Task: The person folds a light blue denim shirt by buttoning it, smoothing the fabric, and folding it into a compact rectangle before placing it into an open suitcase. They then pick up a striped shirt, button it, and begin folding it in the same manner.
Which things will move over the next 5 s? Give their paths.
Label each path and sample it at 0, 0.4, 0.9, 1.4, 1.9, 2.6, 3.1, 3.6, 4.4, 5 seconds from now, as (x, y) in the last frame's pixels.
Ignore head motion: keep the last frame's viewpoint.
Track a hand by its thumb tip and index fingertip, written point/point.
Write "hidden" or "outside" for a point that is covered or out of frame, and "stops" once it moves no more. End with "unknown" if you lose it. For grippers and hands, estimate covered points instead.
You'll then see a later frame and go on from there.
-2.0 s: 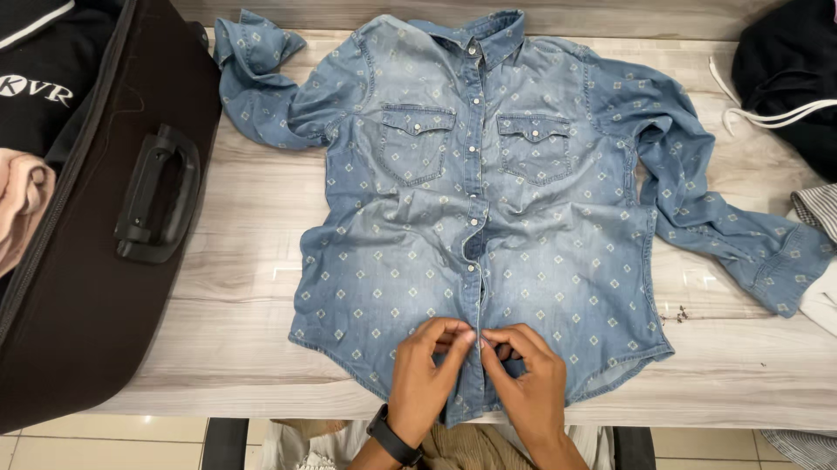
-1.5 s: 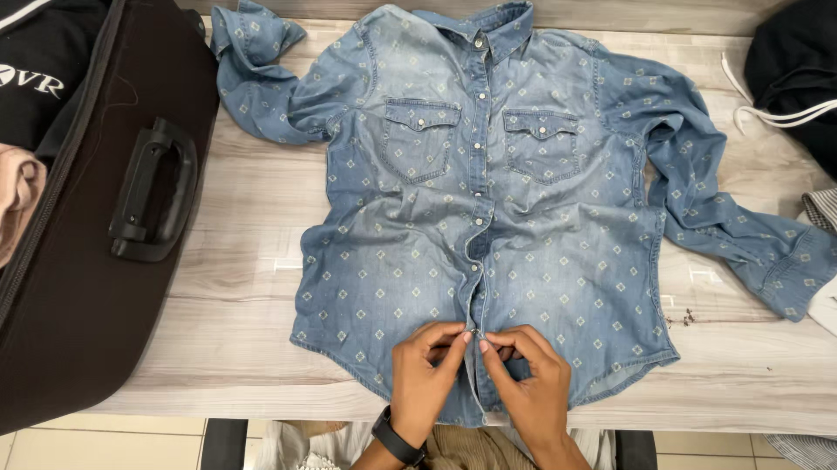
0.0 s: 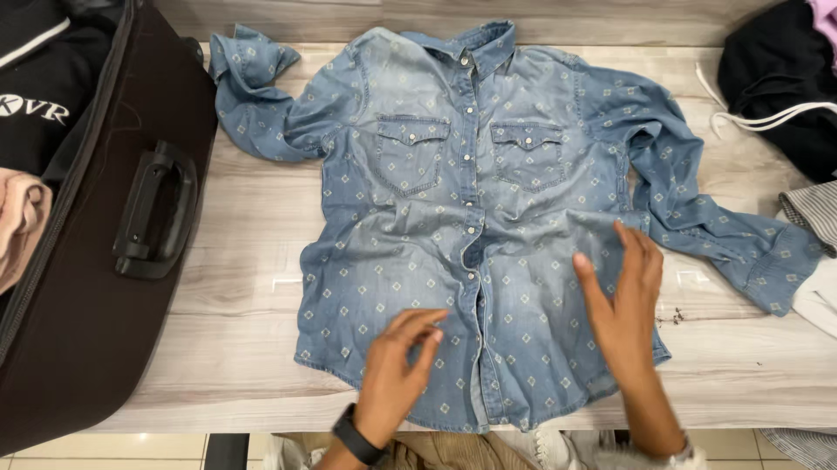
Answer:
light blue denim shirt: (472, 227) (439, 231) (407, 238) (398, 252) (458, 211) (487, 139) (485, 151) (476, 168) (475, 232) (484, 230)
left hand: (437, 334)/(447, 310) (466, 305)/(473, 278) (504, 189)/(516, 175) (291, 131)/(255, 109) (505, 141)/(497, 112) (313, 291)/(315, 292) (396, 186)/(404, 154) (382, 238)/(368, 183) (329, 148)/(318, 115) (341, 131)/(308, 88)
right hand: (579, 262)/(613, 233) (437, 298)/(446, 229) (407, 375)/(398, 320) (517, 288)/(555, 251) (442, 254)/(430, 253) (663, 196)/(658, 194) (468, 324)/(454, 281) (607, 206)/(577, 227) (509, 224)/(520, 176) (531, 223)/(563, 181)

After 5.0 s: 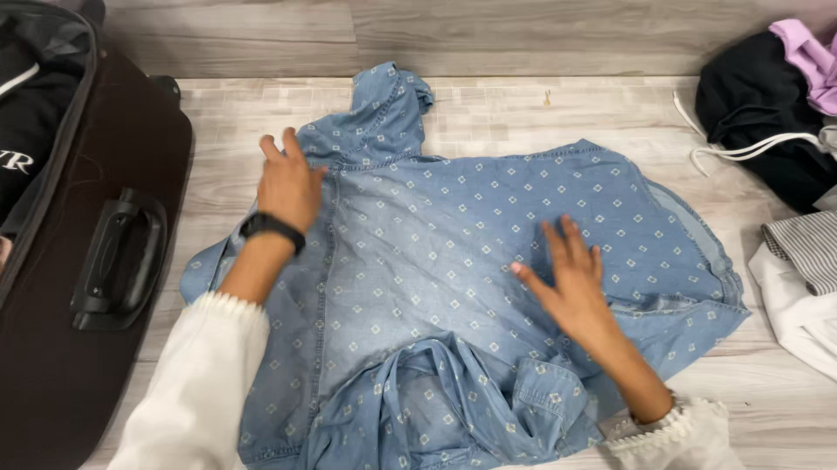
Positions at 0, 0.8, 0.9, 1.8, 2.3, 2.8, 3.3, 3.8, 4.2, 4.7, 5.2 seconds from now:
light blue denim shirt: (464, 281) (453, 241) (455, 238) (454, 211) (447, 226) (446, 213) (441, 210) (432, 222) (423, 218) (435, 208) (431, 233)
left hand: (320, 173)/(286, 132) (369, 207)/(342, 159) (369, 205)/(342, 157) (344, 193)/(326, 151) (395, 286)/(386, 259) (198, 161)/(201, 119) (346, 281)/(292, 252) (277, 254)/(268, 255) (271, 245)/(255, 247) (281, 241)/(267, 243) (272, 331)/(240, 315)
right hand: (516, 269)/(549, 222) (591, 137)/(606, 111) (595, 142)/(606, 134) (603, 295)/(590, 270) (611, 336)/(617, 322) (609, 309)/(609, 294) (633, 219)/(651, 209) (633, 212)/(645, 208) (610, 209)/(633, 199) (475, 250)/(479, 191) (489, 290)/(488, 231)

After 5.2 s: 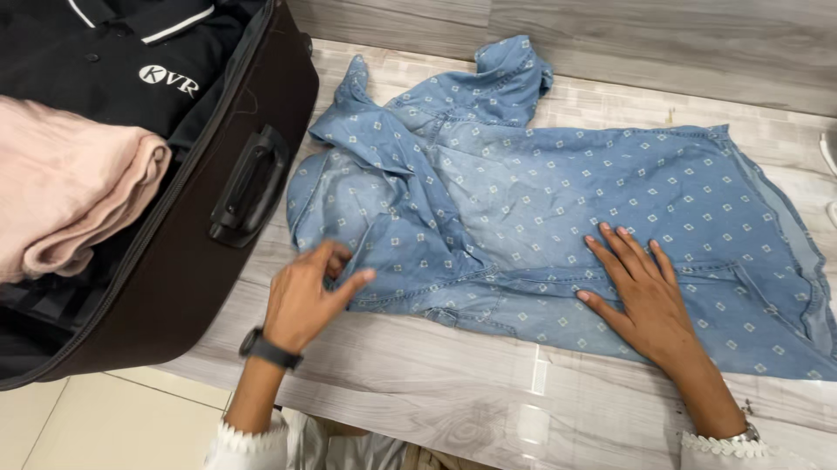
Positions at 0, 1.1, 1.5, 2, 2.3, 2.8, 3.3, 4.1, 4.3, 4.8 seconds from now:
light blue denim shirt: (530, 228) (530, 233) (540, 238) (554, 239) (543, 243) (538, 233) (538, 234) (539, 242) (555, 246) (534, 240)
left hand: (372, 279)/(346, 260) (338, 193)/(338, 191) (343, 113)/(354, 113) (538, 264)/(584, 211) (491, 270)/(507, 213) (437, 242)/(466, 212) (414, 236)/(468, 216) (451, 313)/(499, 290) (507, 334)/(510, 292) (525, 277)/(534, 224)
right hand: (578, 295)/(589, 238) (580, 299)/(591, 244) (578, 301)/(595, 246) (753, 262)/(700, 230) (711, 270)/(716, 245) (803, 268)/(777, 254) (767, 298)/(812, 244) (797, 317)/(792, 290) outside (680, 265)/(699, 230)

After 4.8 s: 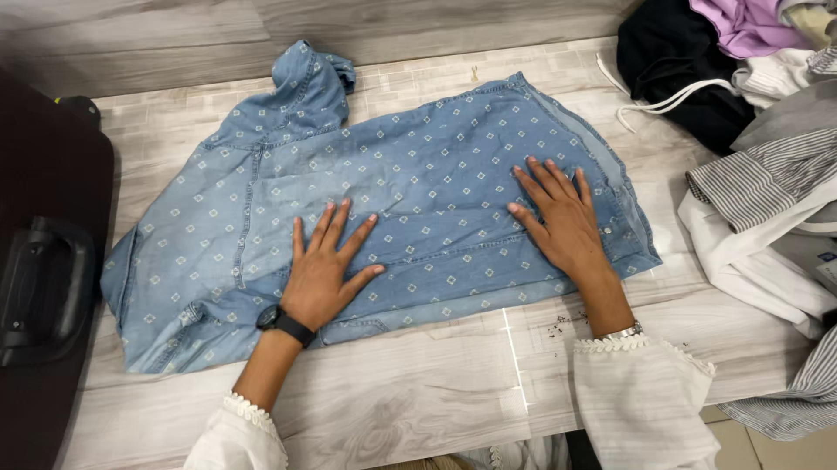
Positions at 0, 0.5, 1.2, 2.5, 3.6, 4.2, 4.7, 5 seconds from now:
light blue denim shirt: (386, 228) (394, 246) (408, 261) (402, 295) (415, 292) (411, 298) (403, 300) (417, 297)
left hand: (384, 269)/(374, 216) (391, 293)/(381, 241) (253, 212)/(237, 169) (196, 322)/(186, 309) (283, 125)/(285, 127) (212, 359)/(242, 341) (363, 386)/(375, 340) (321, 350)/(304, 297)
right hand: (511, 207)/(517, 169) (525, 224)/(533, 185) (513, 186)/(506, 155) (564, 242)/(555, 222) (467, 215)/(463, 204) (446, 231)/(443, 213) (461, 364)/(448, 323) (600, 329)/(581, 296)

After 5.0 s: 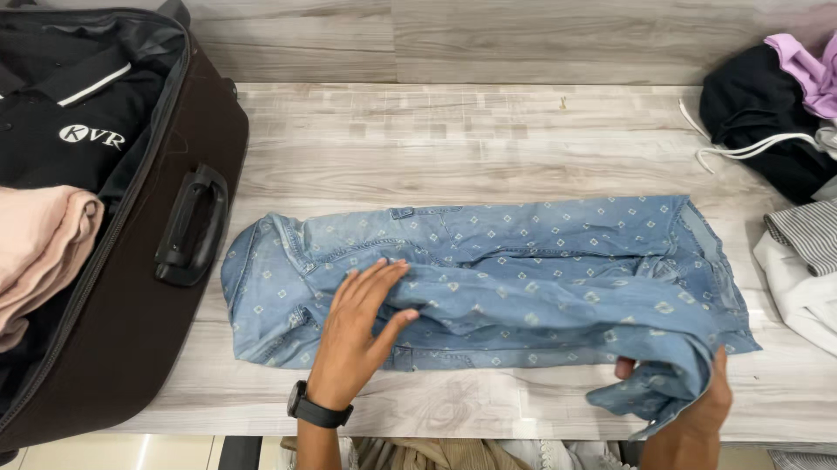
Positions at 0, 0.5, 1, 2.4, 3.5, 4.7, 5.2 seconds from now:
light blue denim shirt: (490, 287) (484, 290) (471, 284) (452, 279) (413, 289) (408, 294) (401, 289)
left hand: (415, 313)/(404, 265) (390, 277)/(397, 268) (392, 233)/(393, 229) (510, 308)/(495, 244) (501, 313)/(488, 262) (431, 296)/(436, 266) (426, 317)/(411, 259)
right hand: (667, 338)/(649, 307) (753, 333)/(733, 311) (695, 261)/(702, 231) (642, 240)/(723, 240) (501, 273)/(512, 238) (461, 309)/(463, 276) (456, 315)/(456, 274)

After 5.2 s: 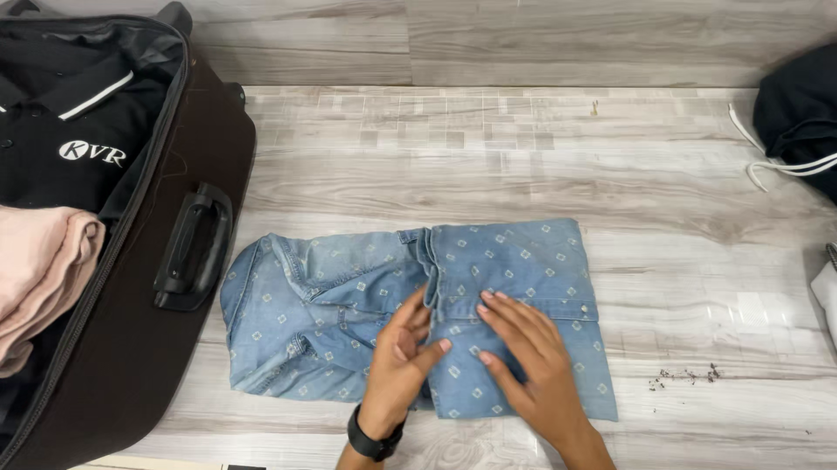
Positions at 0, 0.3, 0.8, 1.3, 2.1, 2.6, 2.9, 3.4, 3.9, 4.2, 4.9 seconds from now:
light blue denim shirt: (421, 320) (415, 319) (420, 317) (425, 318) (612, 323) (536, 314) (533, 314) (534, 311) (528, 301) (510, 305) (486, 325)
left hand: (447, 350)/(432, 285) (420, 324)/(395, 279) (438, 318)/(450, 293) (447, 329)/(452, 309) (439, 342)/(445, 315) (440, 338)/(440, 307) (435, 334)/(434, 306) (554, 446)/(573, 353) (529, 389)/(551, 329) (448, 358)/(454, 347) (401, 318)/(377, 285)
right hand: (481, 354)/(482, 309) (460, 360)/(458, 308) (525, 331)/(517, 314) (577, 332)/(604, 312) outside/(827, 315) (452, 358)/(473, 288) (560, 339)/(558, 298) (638, 321)/(641, 285) (647, 331)/(638, 299) (607, 342)/(624, 290) (570, 354)/(591, 303)

